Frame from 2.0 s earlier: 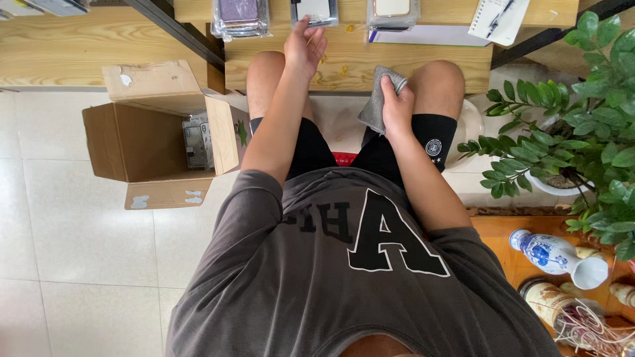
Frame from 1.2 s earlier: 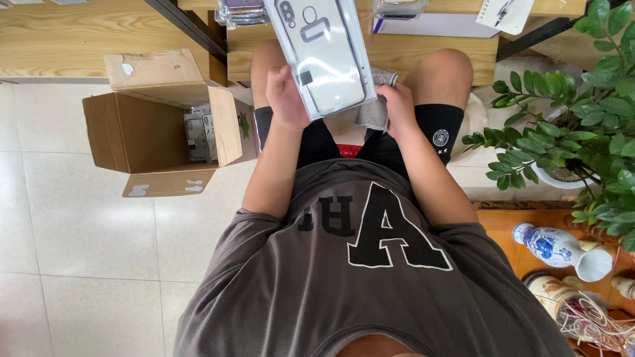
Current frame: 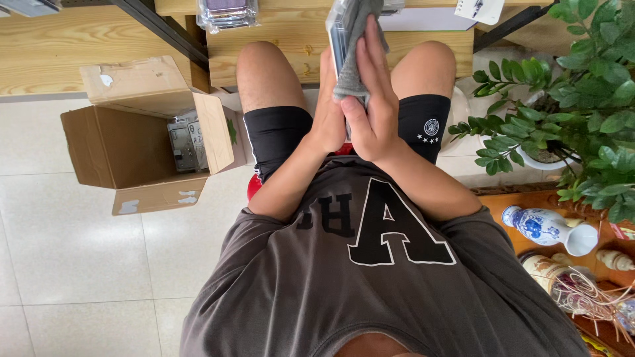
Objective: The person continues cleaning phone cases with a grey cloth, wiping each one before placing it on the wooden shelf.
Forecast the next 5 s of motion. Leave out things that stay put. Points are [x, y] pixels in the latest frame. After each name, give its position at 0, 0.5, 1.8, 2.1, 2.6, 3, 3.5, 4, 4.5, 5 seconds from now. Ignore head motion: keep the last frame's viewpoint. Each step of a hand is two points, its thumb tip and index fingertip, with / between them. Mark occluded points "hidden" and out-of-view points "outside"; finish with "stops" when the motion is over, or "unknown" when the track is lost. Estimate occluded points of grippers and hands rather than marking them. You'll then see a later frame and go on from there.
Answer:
clear phone case in white IRIS package: [337, 45] [364, 46] [369, 59] [339, 51] [319, 54] [349, 83] [338, 47] [317, 50] [334, 83] [315, 62]
grey cloth: [354, 55] [372, 62] [378, 79] [355, 104] [367, 126] [381, 64] [349, 105] [396, 89] [367, 36] [357, 93]
left hand: [336, 100]/[353, 44] [352, 117]/[365, 59] [351, 120]/[375, 70] [332, 111]/[330, 56] [293, 77]/[339, 42] [340, 114]/[365, 66] [304, 79]/[364, 62] [306, 79]/[313, 38] [323, 113]/[337, 68] [278, 75]/[298, 41]
right hand: [351, 101]/[360, 46] [365, 82]/[391, 24] [370, 104]/[396, 35] [338, 145]/[348, 101] [379, 142]/[375, 109] [385, 137]/[379, 66] [329, 156]/[307, 132] [429, 93]/[419, 79] [360, 60]/[369, 9] [361, 105]/[352, 76]

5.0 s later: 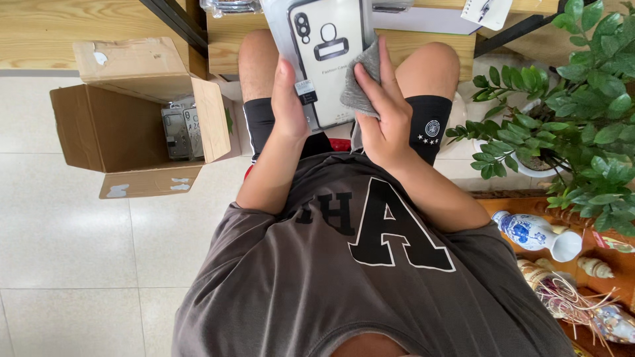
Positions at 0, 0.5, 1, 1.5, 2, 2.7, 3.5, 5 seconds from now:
clear phone case in white IRIS package: [322, 55] [316, 51] [340, 40] [323, 47] [308, 47] [359, 83] [337, 70] [321, 77]
grey cloth: [363, 89] [370, 112] [394, 80] [335, 93] [338, 121] [395, 55] [389, 81] [408, 81]
left hand: [284, 65]/[307, 32] [282, 63]/[307, 33] [360, 92]/[327, 24] [324, 82]/[310, 22] [335, 90]/[281, 12] [370, 131]/[371, 70] [351, 94]/[352, 60] [286, 65]/[338, 39]
right hand: [366, 101]/[359, 71] [370, 117]/[367, 90] [414, 97]/[419, 64] [335, 118]/[330, 94] [351, 127]/[347, 106] [410, 78]/[404, 30] [404, 115]/[403, 80] [450, 73]/[446, 49]

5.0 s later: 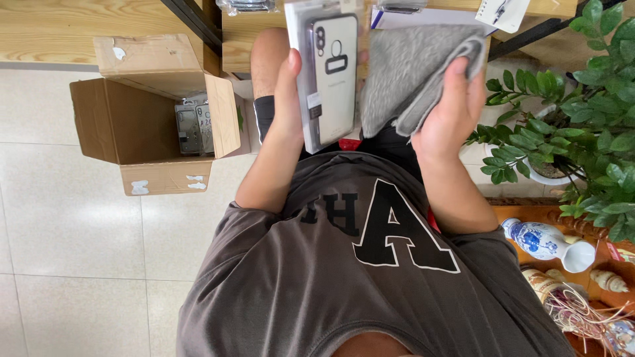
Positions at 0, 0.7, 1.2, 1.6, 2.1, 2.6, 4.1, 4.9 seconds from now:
clear phone case in white IRIS package: [329, 71] [354, 42] [316, 41] [334, 35] [328, 44] [325, 43] [367, 85] [346, 62]
grey cloth: [417, 77] [353, 82] [363, 124] [360, 91] [390, 76] [355, 103] [419, 92] [348, 122]
left hand: [296, 58]/[348, 34] [312, 50]/[370, 41] [253, 16]/[320, 8] [273, 18]/outside [267, 31]/[316, 8] [267, 37]/[326, 12] [338, 81]/[367, 38] [292, 33]/[344, 19]
right hand: [460, 69]/[457, 45] [313, 157]/[314, 95] [370, 134]/[366, 116] [342, 135]/[337, 104] [391, 100]/[387, 73] [349, 122]/[348, 99] [416, 114]/[426, 50] [338, 158]/[315, 139]

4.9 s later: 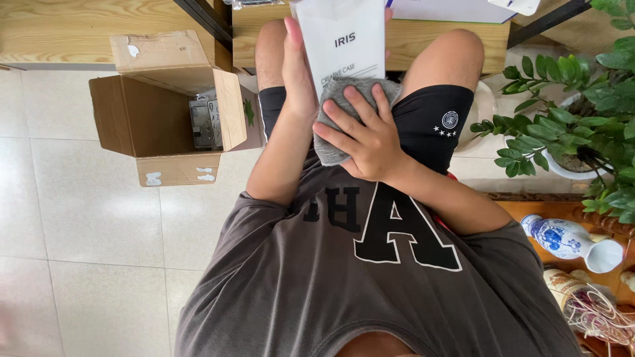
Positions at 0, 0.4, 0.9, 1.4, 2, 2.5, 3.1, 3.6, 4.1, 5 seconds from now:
clear phone case in white IRIS package: [343, 52] [326, 48] [350, 100] [339, 60] [312, 42] [347, 50] [316, 39] [342, 60] [325, 69] [324, 79]
grey cloth: [349, 114] [372, 118] [380, 36] [373, 83] [395, 89] [359, 62] [392, 74] [412, 71] [387, 47] [418, 76]
left hand: [288, 24]/[339, 7] [269, 20]/[342, 11] [316, 46]/[361, 36] [283, 29]/[346, 12] [252, 17]/outside [303, 21]/[356, 6] outside [320, 23]/[343, 19] [313, 29]/[331, 27] [313, 30]/[331, 34]
right hand: [339, 150]/[317, 131] [378, 126]/[373, 101] [342, 99]/[328, 33] [354, 119]/[354, 83] [397, 97]/[386, 79] [320, 116]/[306, 83] [381, 100]/[377, 82] [376, 90]/[372, 82] [368, 83]/[362, 78] [369, 85]/[363, 84]

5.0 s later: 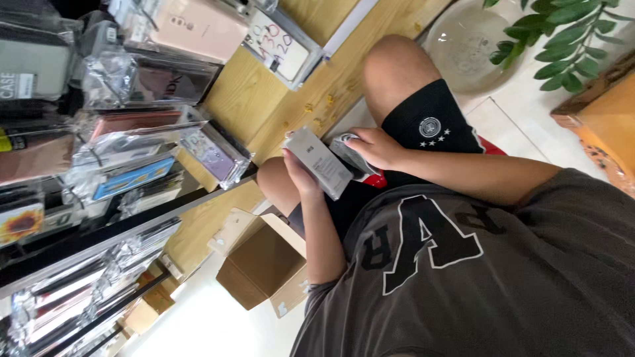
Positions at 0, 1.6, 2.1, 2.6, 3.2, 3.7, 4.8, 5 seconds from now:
clear phone case in white IRIS package: [319, 163] [324, 153] [292, 100] [288, 89] [279, 77] [287, 89] [321, 206] [322, 206]
grey cloth: [352, 155] [305, 72] stops
stack of packaged phone cases: [281, 50] [281, 50] [285, 78] [289, 96] [276, 84] [279, 94] [297, 209] [300, 210]
left hand: [282, 147]/[297, 129] [302, 133]/[300, 129] [272, 57]/[251, 70] unknown
right hand: [348, 145]/[344, 146] [312, 30]/[326, 30] [302, 88]/[294, 65] [291, 62]/[288, 71] [291, 81]/[289, 60] [303, 98]/[295, 70] [331, 221]/[317, 196] [327, 226]/[314, 184]

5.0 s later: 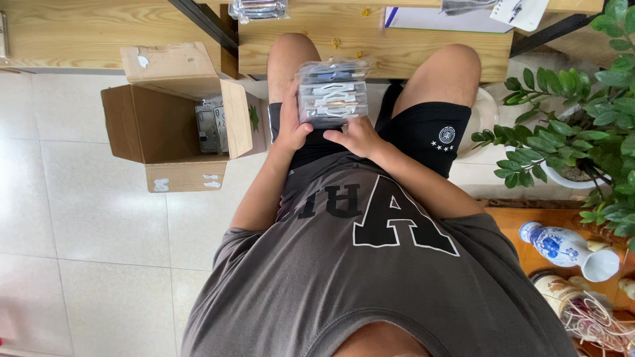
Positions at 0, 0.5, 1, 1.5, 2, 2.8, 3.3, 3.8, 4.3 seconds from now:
clear phone case in white IRIS package: [332, 113] [323, 125] [320, 92] [332, 113] [335, 115] [338, 116] [328, 116] [281, 79] [280, 103]
stack of packaged phone cases: [332, 93] [319, 104] [332, 80] [351, 107] [354, 109] [359, 107] [347, 107] [296, 69] [295, 90]
left hand: [312, 137]/[304, 72] [299, 139]/[293, 85] [295, 80]/[325, 62] [320, 84]/[362, 86] [323, 85]/[368, 89] [328, 84]/[365, 90] [312, 82]/[351, 79] [257, 66]/[289, 43] [271, 42]/[289, 31]
right hand: [318, 134]/[330, 93] [320, 138]/[327, 83] [361, 119]/[373, 71] [379, 133]/[382, 103] [381, 130]/[367, 120] [356, 145]/[356, 118] [374, 143]/[373, 105] unknown

